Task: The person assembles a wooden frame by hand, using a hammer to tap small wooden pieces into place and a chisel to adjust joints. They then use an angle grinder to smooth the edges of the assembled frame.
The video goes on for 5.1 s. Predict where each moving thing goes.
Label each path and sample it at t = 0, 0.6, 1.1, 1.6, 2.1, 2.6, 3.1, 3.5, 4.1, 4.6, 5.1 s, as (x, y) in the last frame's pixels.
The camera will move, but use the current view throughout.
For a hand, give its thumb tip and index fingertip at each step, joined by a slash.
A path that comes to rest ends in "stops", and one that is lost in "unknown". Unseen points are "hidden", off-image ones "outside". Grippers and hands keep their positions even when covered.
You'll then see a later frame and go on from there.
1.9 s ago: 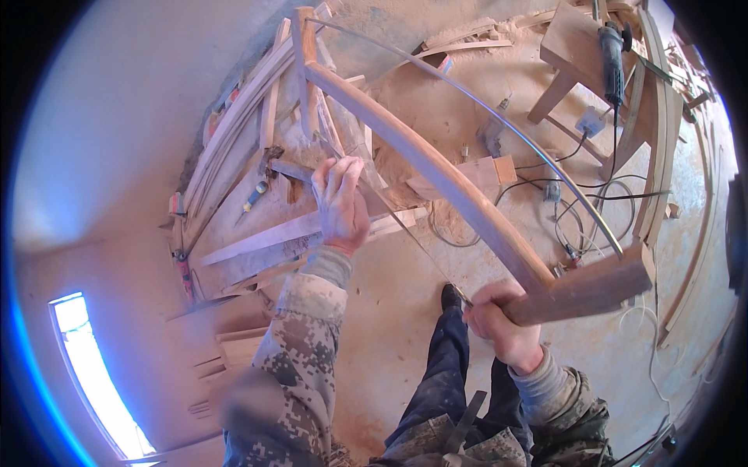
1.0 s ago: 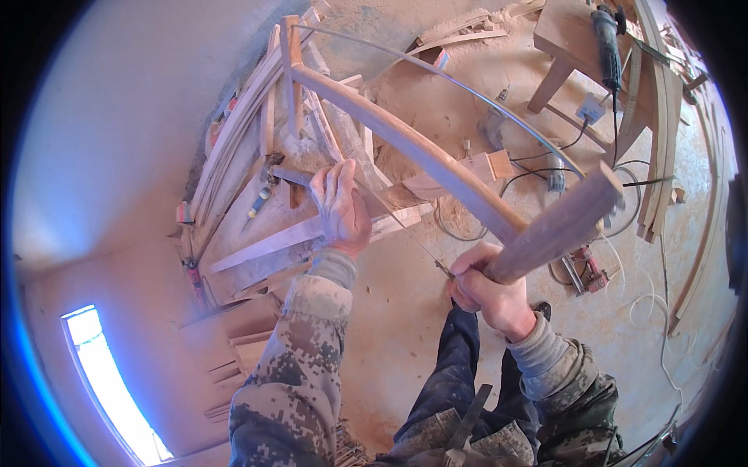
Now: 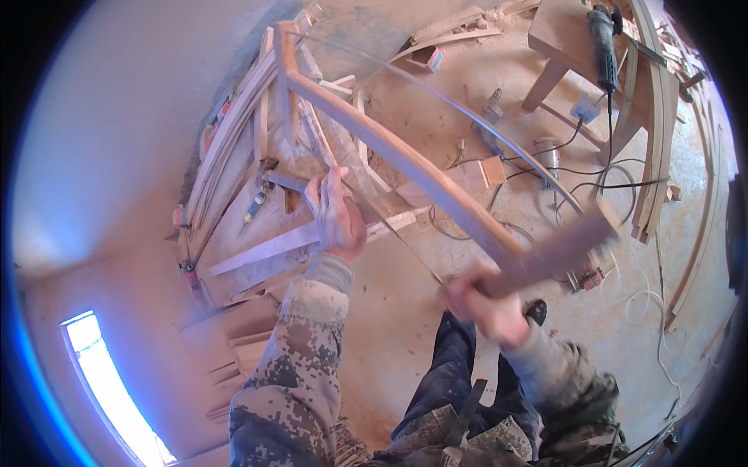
wooden frame saw: (411, 161) (447, 191) (453, 200) (442, 194) (443, 180) (419, 166) (417, 163) (437, 178) (373, 134) (379, 139) (373, 147)
left hand: (343, 201)/(338, 163) (345, 203)/(337, 164) (342, 204)/(335, 167) (338, 203)/(316, 170) (327, 207)/(325, 194) (325, 200)/(325, 191) stops
right hand: (455, 292)/(454, 290) (503, 342)/(500, 343) (509, 342)/(512, 357) (497, 334)/(496, 335) (499, 326)/(496, 331) (477, 305)/(476, 308) (461, 300)/(465, 307) (483, 334)/(484, 343) (430, 261)/(431, 266) (439, 266)/(439, 273) (436, 269)/(438, 274)

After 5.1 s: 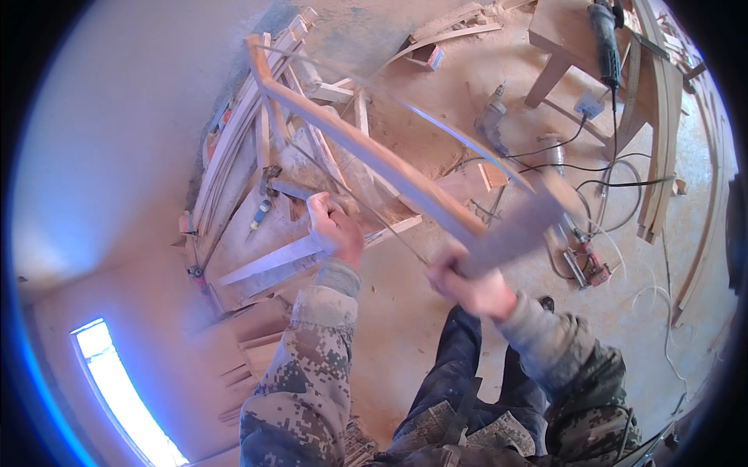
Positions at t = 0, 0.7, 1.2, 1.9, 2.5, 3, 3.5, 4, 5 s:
wooden frame saw: (374, 154) (412, 197) (382, 178) (416, 205) (394, 191) (396, 115) (471, 116) (602, 95) (542, 76)
long notched wooden beam: (374, 218) (372, 219) (372, 219) (372, 219) (370, 218) (376, 215) (380, 214) (395, 216) (396, 207)
left hand: (330, 205)/(328, 195) (330, 212)/(329, 198) (329, 207)/(330, 196) (332, 212)/(330, 196) (333, 207)/(328, 190) (338, 201)/(334, 188) (350, 202)/(345, 183) (385, 203)/(380, 184) (372, 236)/(376, 222)
right hand: (440, 274)/(442, 280) (490, 327)/(498, 337) (456, 285)/(455, 291) (500, 328)/(491, 332) (472, 307)/(462, 300) (482, 237)/(487, 228) (553, 294)/(557, 289) (650, 295)/(656, 294) (550, 110)/(550, 111)

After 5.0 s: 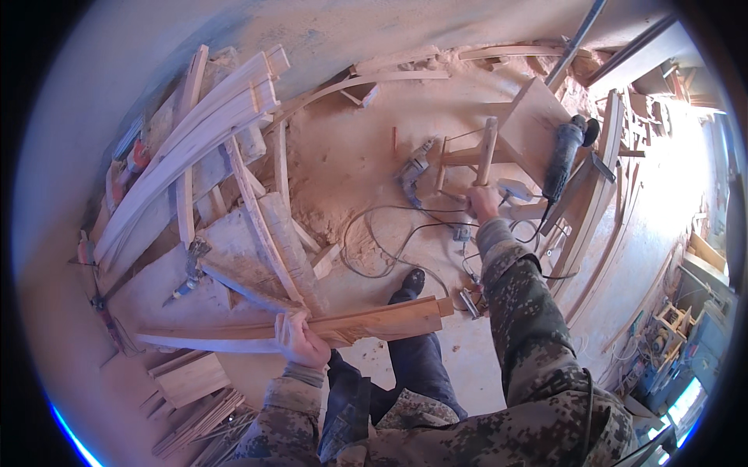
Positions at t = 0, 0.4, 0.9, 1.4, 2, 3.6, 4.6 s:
long notched wooden beam: (339, 329) (259, 344) (235, 345) (199, 336) (211, 342) stops
hatchet hammer with wooden handle: (241, 287) (241, 287) (241, 287) (226, 273) (321, 439) (263, 411) (280, 415)
chisel with yellow and black handle: (181, 291) (181, 291) (181, 291) (181, 291) (191, 258) (165, 349) (222, 339)
left hand: (304, 325)/(307, 314) (337, 321)/(328, 307) (330, 359)/(329, 337) (227, 340)/(222, 327) (194, 258)/(196, 243) (208, 354)/(212, 343) (262, 351)/(251, 345)
right hand: (468, 192)/(467, 192) (505, 208)/(516, 198) (312, 292)/(303, 267) (250, 278)/(252, 261) (312, 435)/(316, 434) (244, 397)/(258, 401) (280, 390)/(296, 386)

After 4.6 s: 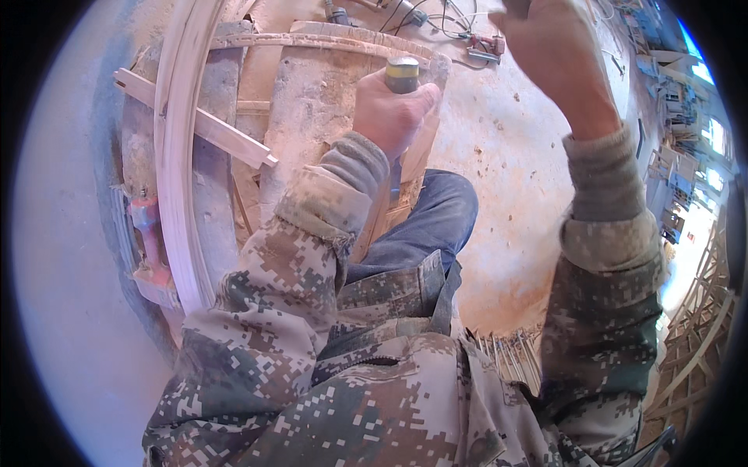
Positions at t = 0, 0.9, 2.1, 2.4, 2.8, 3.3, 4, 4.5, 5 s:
hatchet hammer with wooden handle: (518, 7) (514, 110) (478, 64) (482, 126) (486, 131) (596, 49) (432, 53) (495, 196) (533, 258)
chisel with yellow and black handle: (401, 84) (371, 129) (400, 134) (370, 155) (371, 134) (393, 137) (397, 138) (374, 168) (464, 211)
left hand: (437, 86)/(424, 96) (371, 68)/(353, 81) (412, 75)/(395, 89) (340, 79)/(339, 99) (372, 67)/(357, 84) (412, 81)/(392, 92) (418, 95)/(396, 98) (391, 152)/(366, 162) (469, 208)/(457, 209)
right hand: (490, 19)/(488, 9) (500, 133)/(508, 121) (504, 88)/(494, 68) (489, 149)/(493, 136) (487, 155)/(493, 141) (560, 62)/(576, 68) (473, 70)/(460, 57) (474, 216)/(485, 214) (510, 265)/(516, 252)

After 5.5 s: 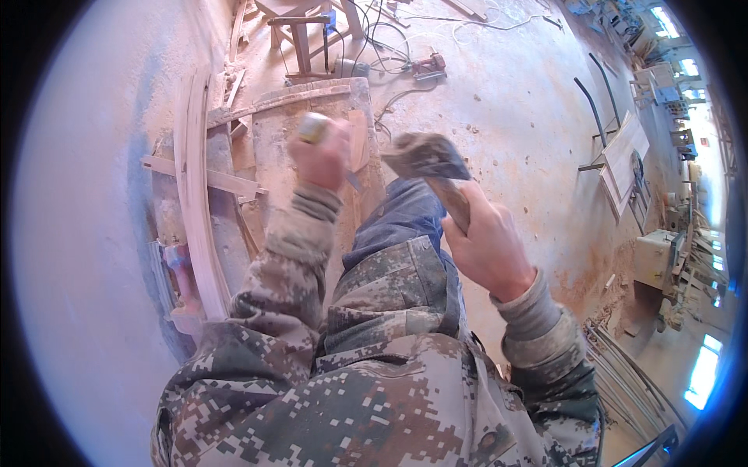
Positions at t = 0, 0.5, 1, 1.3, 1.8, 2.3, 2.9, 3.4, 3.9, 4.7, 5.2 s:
hatchet hammer with wooden handle: (453, 201) (465, 254) (448, 248) (445, 246) (474, 249) (476, 253) (500, 276) (497, 235) (482, 272) (509, 276) (505, 277)
chisel with yellow and black handle: (321, 140) (302, 157) (315, 206) (316, 189) (415, 244) (421, 238) (416, 213) (388, 166) (412, 256) (418, 226) (403, 186)
left hand: (350, 127)/(350, 131) (324, 138)/(311, 149) (318, 172)/(307, 172) (349, 181)/(329, 173) (441, 257)/(426, 248) (446, 238)/(427, 234) (430, 213)/(424, 208) (421, 171)/(402, 171) (435, 255)/(415, 258) (431, 227)/(427, 223) (427, 183)/(408, 188)
right hand: (450, 218)/(458, 202) (450, 273)/(459, 264) (437, 268)/(445, 257) (436, 266)/(442, 254) (455, 269)/(463, 267) (459, 271)/(467, 271) (466, 270)/(465, 269) (450, 233)/(454, 217) (461, 286)/(469, 279) (480, 280)/(489, 280) (449, 249)/(465, 251)

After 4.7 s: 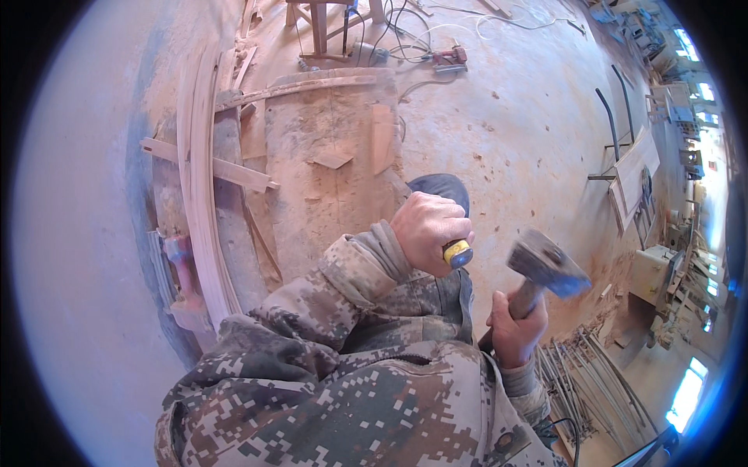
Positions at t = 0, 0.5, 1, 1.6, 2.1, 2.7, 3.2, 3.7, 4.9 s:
hatchet hammer with wooden handle: (527, 295) (532, 305) (500, 291) (481, 283) (465, 266) (485, 232) (482, 156) (374, 89) (382, 95)
chisel with yellow and black handle: (448, 243) (440, 202) (421, 187) (313, 208) (325, 223) stops
small angled wooden block: (332, 161) (332, 161) (332, 161) (332, 161) (352, 172) (375, 186) (366, 197) (389, 220) (381, 186)
left hand: (459, 243)/(457, 239) (461, 198)/(441, 201) (433, 170)/(423, 182) (313, 158)/(306, 164) (339, 176)/(344, 151) (383, 189)/(351, 173) (356, 198)/(342, 195) (370, 206)/(370, 199) (376, 213)/(361, 207)
right hand: (498, 296)/(507, 297) (480, 272)/(495, 275) (477, 301)/(486, 297) (465, 297)/(474, 289) (454, 284)/(461, 273) (473, 249)/(480, 246) (478, 173)/(479, 169) (378, 97)/(375, 87) (386, 170)/(394, 177)

